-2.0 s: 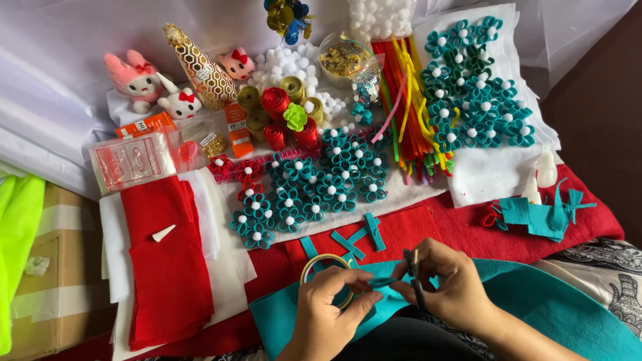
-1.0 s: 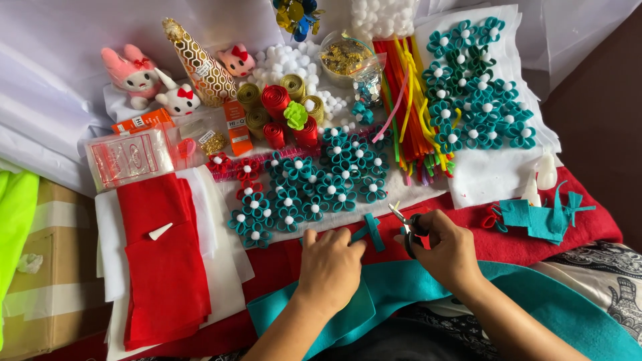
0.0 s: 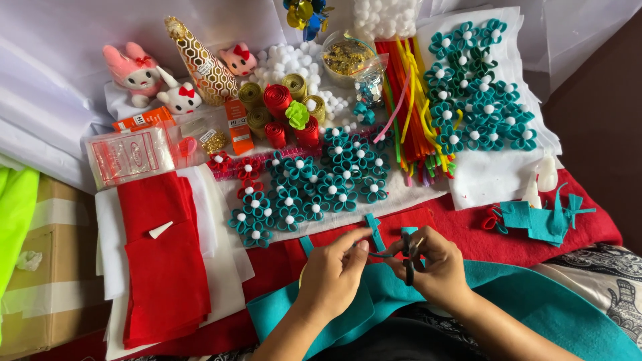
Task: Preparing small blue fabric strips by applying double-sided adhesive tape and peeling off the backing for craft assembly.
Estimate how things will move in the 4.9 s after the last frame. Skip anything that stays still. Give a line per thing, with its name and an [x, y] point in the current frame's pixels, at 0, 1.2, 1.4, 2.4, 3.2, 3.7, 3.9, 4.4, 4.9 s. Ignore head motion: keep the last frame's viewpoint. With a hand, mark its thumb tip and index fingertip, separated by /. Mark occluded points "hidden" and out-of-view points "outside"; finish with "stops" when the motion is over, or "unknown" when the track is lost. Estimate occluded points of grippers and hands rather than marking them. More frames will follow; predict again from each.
black-handled scissors: [404, 259] [399, 263] [399, 263] [397, 264] [405, 259] [411, 251] [412, 248] [416, 246] [413, 257]
left hand: [365, 243]/[371, 230] [372, 267]/[383, 264] [382, 269]/[383, 271] [371, 252]/[379, 255] [375, 262]/[374, 258] [377, 264]/[381, 259] [375, 261]/[378, 260] [379, 265]/[379, 260] [381, 267]/[378, 252]
right hand: [387, 263]/[411, 257] [379, 270]/[396, 258] [378, 271]/[399, 261] [376, 274]/[394, 259] [382, 273]/[399, 258] [389, 261]/[408, 250] [388, 263]/[410, 254] [390, 259]/[399, 244] [389, 267]/[401, 256]

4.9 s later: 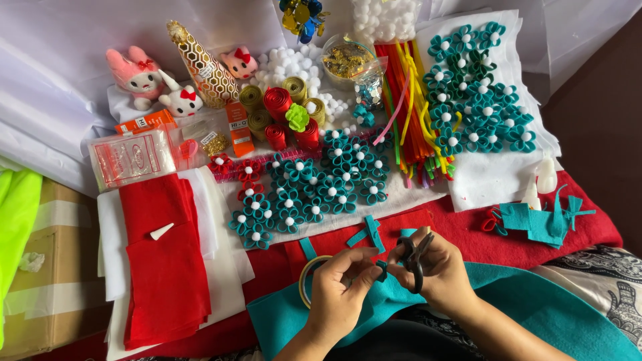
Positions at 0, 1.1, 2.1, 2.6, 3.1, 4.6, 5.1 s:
black-handled scissors: [414, 259] [413, 257] [377, 257] [384, 264] [383, 273] [378, 263] [375, 264]
small teal felt strip: [382, 270] [384, 272] [381, 278] [389, 289] [398, 286] [391, 274] [390, 276]
left hand: [382, 269]/[379, 254] [383, 273]/[379, 267] [380, 280]/[376, 277] [395, 292]/[389, 288] [400, 303]/[396, 298] [389, 281]/[387, 280] [387, 287]/[385, 285]
right hand: [390, 269]/[402, 258] [389, 270]/[398, 257] [384, 279]/[385, 256] [414, 257]/[430, 285] [406, 275]/[417, 236] [399, 277]/[406, 257] [397, 275]/[398, 278]

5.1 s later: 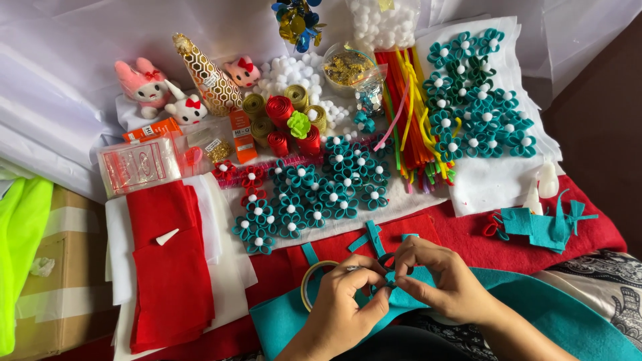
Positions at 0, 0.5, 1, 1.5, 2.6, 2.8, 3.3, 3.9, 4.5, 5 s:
black-handled scissors: [376, 268] [377, 266] [368, 259] [367, 258] [347, 268] [350, 271] [372, 255] [410, 222] [403, 275] [404, 270]
roll of double-sided tape: [323, 286] [323, 286] [323, 286] [323, 286] [323, 286] [323, 286] [323, 286] [323, 285] [320, 280] [349, 303]
small teal felt strip: [390, 280] [391, 276] [391, 274] [387, 278] [406, 227] stops
left hand: [388, 291]/[386, 289] [392, 287]/[391, 283] [385, 279]/[386, 272] [382, 279]/[383, 273] [329, 271]/[340, 260] [331, 274]/[342, 265] [368, 297]/[379, 276] [345, 308]/[334, 307] [320, 300]/[323, 308] [364, 324]/[352, 326]
right hand: [397, 279]/[399, 282] [394, 278]/[398, 279] [400, 280]/[400, 274] [391, 282]/[393, 282] [413, 221]/[411, 218] [416, 218]/[415, 214] [376, 265]/[377, 233] [413, 234]/[415, 218] [393, 290]/[382, 264] [378, 279]/[385, 267]

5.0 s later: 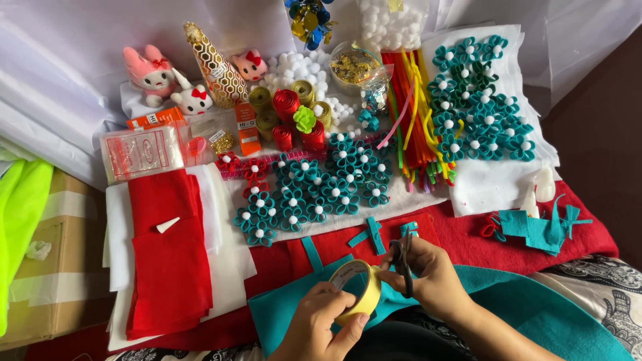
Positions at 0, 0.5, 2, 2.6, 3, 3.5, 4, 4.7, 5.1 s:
black-handled scissors: [405, 265] [413, 258] [389, 287] [389, 287] [390, 286] [390, 281] [390, 285] stops
roll of double-sided tape: [354, 291] [351, 288] [340, 286] stops
left hand: [365, 315]/[352, 317] [365, 311]/[353, 308] [353, 296]/[343, 297] stops
right hand: [379, 273]/[387, 262] [385, 264]/[396, 255] [377, 303]/[396, 306] [377, 304]/[399, 304] [375, 300]/[395, 307] [381, 298]/[402, 296] [378, 300]/[397, 300] [380, 300]/[394, 302] [377, 305]/[396, 300]

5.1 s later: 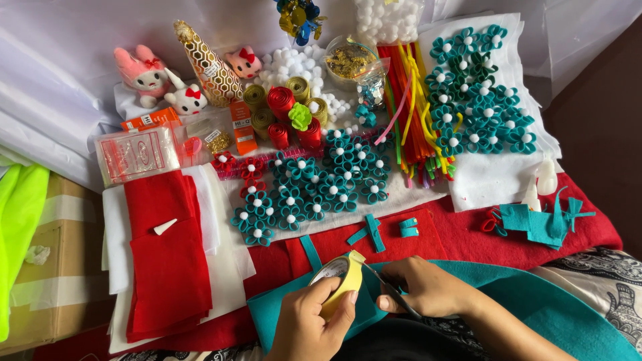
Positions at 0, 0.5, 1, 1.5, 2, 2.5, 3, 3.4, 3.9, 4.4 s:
black-handled scissors: [387, 286] [386, 285] [388, 284] [389, 284] [390, 283] [390, 283] [391, 282] [391, 282] [380, 275] [373, 285]
roll of double-sided tape: [337, 284] [339, 284] [340, 284] [338, 284] [338, 283] [339, 283] [338, 283] [333, 286] [328, 301] [330, 304]
small piece of double-sided tape: hidden hidden hidden hidden hidden hidden hidden hidden [352, 265] [343, 281]
left hand: [353, 295]/[345, 294] [356, 299]/[348, 295] [355, 297]/[346, 295] [354, 296]/[344, 299] [354, 298]/[344, 295] [354, 298]/[345, 296] [354, 297]/[346, 295] [351, 299]/[342, 295] [346, 280]/[319, 255] [338, 278]/[338, 279]
right hand: [377, 304]/[397, 298] [375, 301]/[395, 302] [376, 300]/[395, 304] [376, 301]/[396, 305] [380, 301]/[402, 303] [380, 301]/[404, 302] [380, 300]/[405, 302] [380, 301]/[404, 301] [374, 300]/[394, 277] [367, 300]/[386, 281]

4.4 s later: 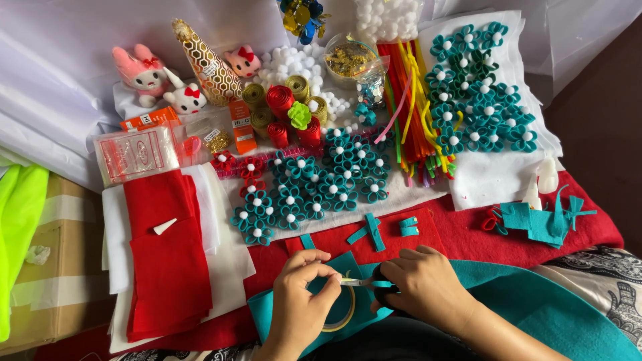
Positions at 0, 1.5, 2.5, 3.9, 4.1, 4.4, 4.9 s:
black-handled scissors: [373, 284] [379, 286] [450, 216] [451, 222] [453, 219] stops
small teal felt strip: [359, 235] [359, 235] [359, 235] [369, 220] [368, 223] [360, 227] [370, 225]
small teal felt strip: [375, 232] [375, 232] [375, 232] [378, 237] [371, 228] [375, 233] [360, 234]
small piece of double-sided tape: [343, 281] [345, 257] hidden hidden hidden hidden hidden
left hand: [338, 277]/[338, 279] [333, 269]/[346, 259] [308, 250]/[307, 236] [383, 221]/[360, 221] [377, 223]/[366, 223] [371, 223]/[374, 224] [371, 230]/[375, 217]
right hand: [367, 299]/[386, 280] [374, 307]/[385, 316] [416, 228]/[424, 220] stops

